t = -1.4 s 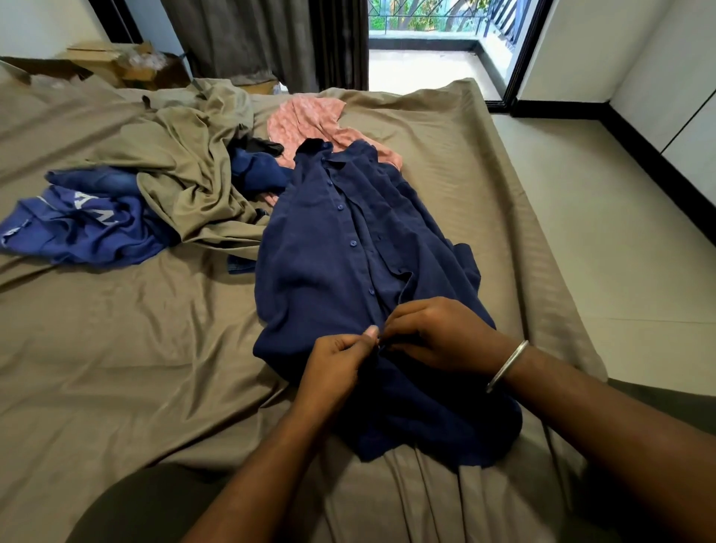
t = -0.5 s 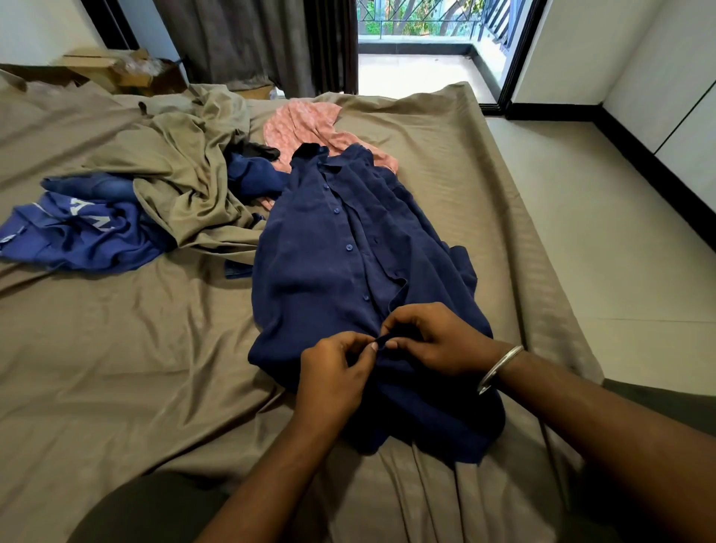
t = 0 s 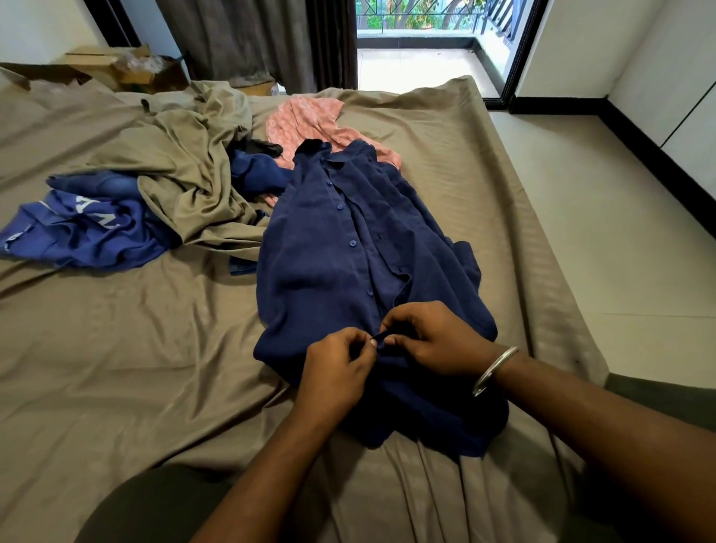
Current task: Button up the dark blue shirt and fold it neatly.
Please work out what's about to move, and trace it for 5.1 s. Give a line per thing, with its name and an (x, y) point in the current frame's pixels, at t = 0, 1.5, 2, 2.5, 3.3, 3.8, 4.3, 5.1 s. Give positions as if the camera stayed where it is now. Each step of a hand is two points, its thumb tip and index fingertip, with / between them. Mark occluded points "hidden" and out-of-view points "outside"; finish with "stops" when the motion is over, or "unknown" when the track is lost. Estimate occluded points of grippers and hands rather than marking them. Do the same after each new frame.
left hand: (374, 337)/(377, 347) (365, 305)/(355, 310) (366, 320)/(360, 315) (368, 314)/(364, 312) (377, 307)/(374, 304) (375, 309)/(373, 306) (371, 303)/(372, 302) (368, 303)/(370, 300)
right hand: (382, 339)/(378, 335) (368, 314)/(405, 320) (379, 321)/(405, 326) (396, 294)/(403, 300) (391, 286)/(393, 285) (382, 293)/(381, 291) (381, 297)/(377, 292) (378, 299)/(375, 294)

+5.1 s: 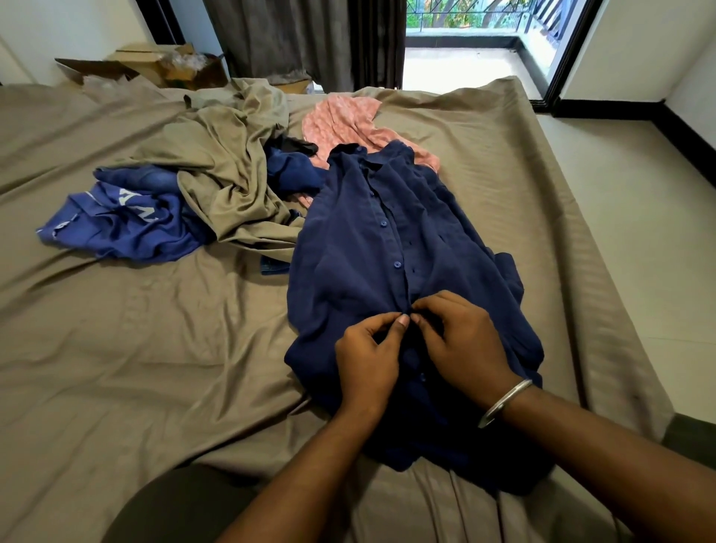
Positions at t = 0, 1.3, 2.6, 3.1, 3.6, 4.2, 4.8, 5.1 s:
left hand: (404, 315)/(405, 311) (408, 311)/(414, 320) (409, 322)/(417, 330) (409, 326)/(409, 338) (423, 397)/(423, 407) (403, 321)/(391, 312) (391, 314)/(396, 314) (394, 318)/(391, 312)
right hand: (414, 311)/(411, 306) (409, 321)/(406, 309) (409, 322)/(414, 324) (406, 322)/(412, 328) (414, 353)/(426, 334) (401, 336)/(422, 330) (424, 311)/(424, 307) (417, 312)/(415, 310)

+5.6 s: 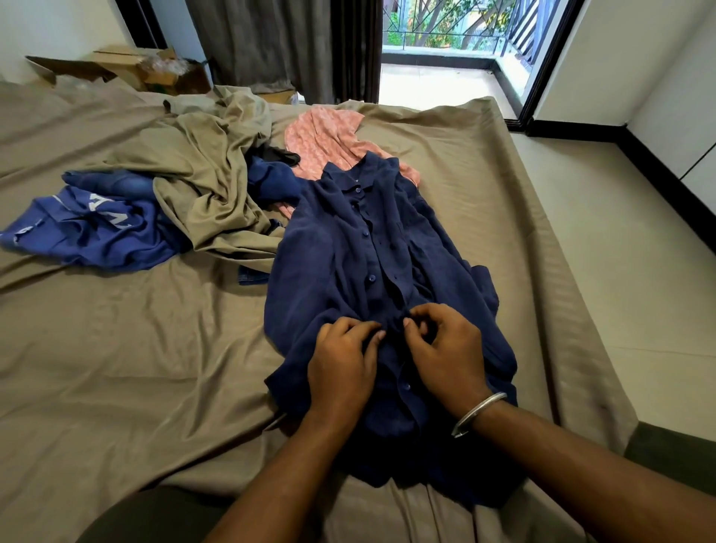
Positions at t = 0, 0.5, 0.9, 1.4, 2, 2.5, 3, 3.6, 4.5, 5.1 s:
dark blue button-up shirt: (386, 316) (387, 312) (388, 313) (388, 312) (389, 313) (387, 314) (389, 314) (388, 314) (391, 324) (390, 330)
left hand: (381, 331)/(375, 323) (388, 319)/(385, 305) (389, 326)/(386, 319) (384, 322)/(382, 314) (384, 325)/(383, 320) (380, 322)/(386, 326) (394, 323)/(394, 326) (379, 325)/(386, 321) (397, 378)/(390, 381) (362, 349)/(355, 363)
right hand: (405, 318)/(407, 319) (394, 322)/(391, 318) (402, 314)/(399, 307) (393, 320)/(389, 314) (393, 321)/(387, 318) (386, 334)/(389, 325) (394, 334)/(393, 324) (389, 328)/(391, 323) (389, 362)/(405, 363) (382, 380)/(406, 359)

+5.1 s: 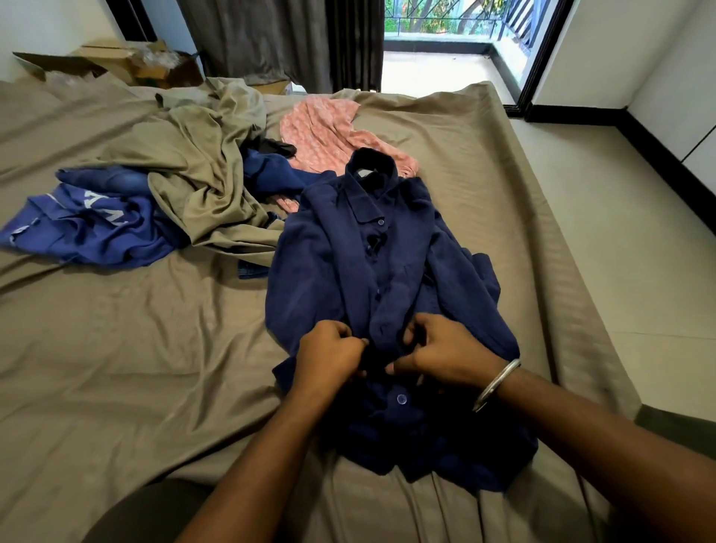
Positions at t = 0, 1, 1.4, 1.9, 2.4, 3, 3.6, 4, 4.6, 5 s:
left hand: (364, 339)/(357, 354) (387, 336)/(377, 332) (379, 330)/(371, 330) (378, 337)/(384, 329) (382, 329)/(390, 324) (393, 319)/(396, 330) (390, 326)/(393, 323) (391, 330)/(398, 320) (382, 319)/(393, 323) (391, 327)/(396, 327)
right hand: (385, 369)/(408, 348) (402, 328)/(395, 329) (403, 326)/(392, 322) (398, 328)/(389, 323) (391, 332)/(385, 327) (402, 321)/(389, 316) (400, 323)/(390, 317) (400, 330)/(394, 316) (398, 327)/(391, 309) (403, 327)/(396, 319)

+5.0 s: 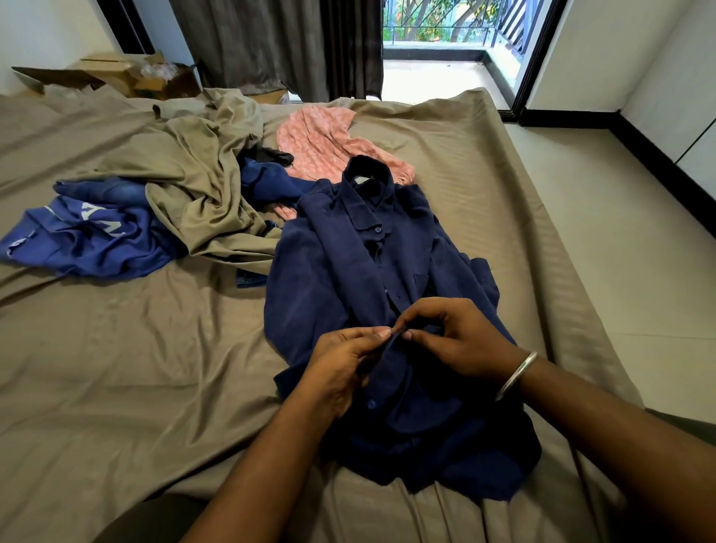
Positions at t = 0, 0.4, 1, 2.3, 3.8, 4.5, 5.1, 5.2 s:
left hand: (390, 334)/(396, 333) (388, 331)/(399, 335) (397, 338)/(397, 333) (395, 334)/(402, 336) (397, 328)/(364, 363) (360, 318)/(339, 300) (368, 339)/(367, 326) (367, 336)/(365, 327)
right hand: (403, 334)/(395, 326) (396, 334)/(389, 327) (403, 330)/(396, 318) (401, 327)/(400, 318) (397, 380)/(406, 360) (409, 302)/(399, 290) (394, 319)/(372, 324) (393, 325)/(375, 324)

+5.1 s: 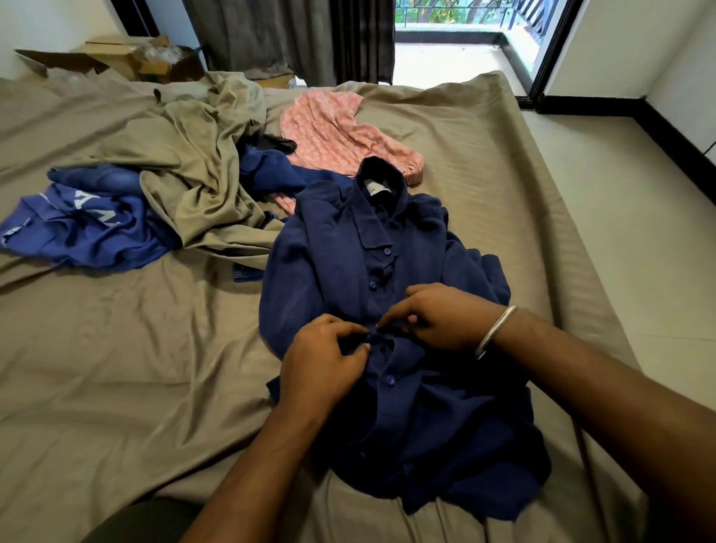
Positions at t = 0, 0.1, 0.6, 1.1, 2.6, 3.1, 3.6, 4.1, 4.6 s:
left hand: (369, 340)/(368, 327) (367, 337)/(366, 327) (367, 324)/(365, 324) (366, 321)/(367, 313) (374, 321)/(368, 310) (370, 320)/(372, 310) (372, 322)/(375, 312) (376, 326)/(376, 310) (373, 317)/(377, 314)
right hand: (396, 320)/(373, 324) (395, 326)/(376, 324) (393, 328)/(381, 314) (387, 322)/(367, 317) (392, 305)/(385, 305) (380, 314)/(373, 315) (383, 315)/(374, 314) (380, 318)/(373, 314) (382, 319)/(377, 309)

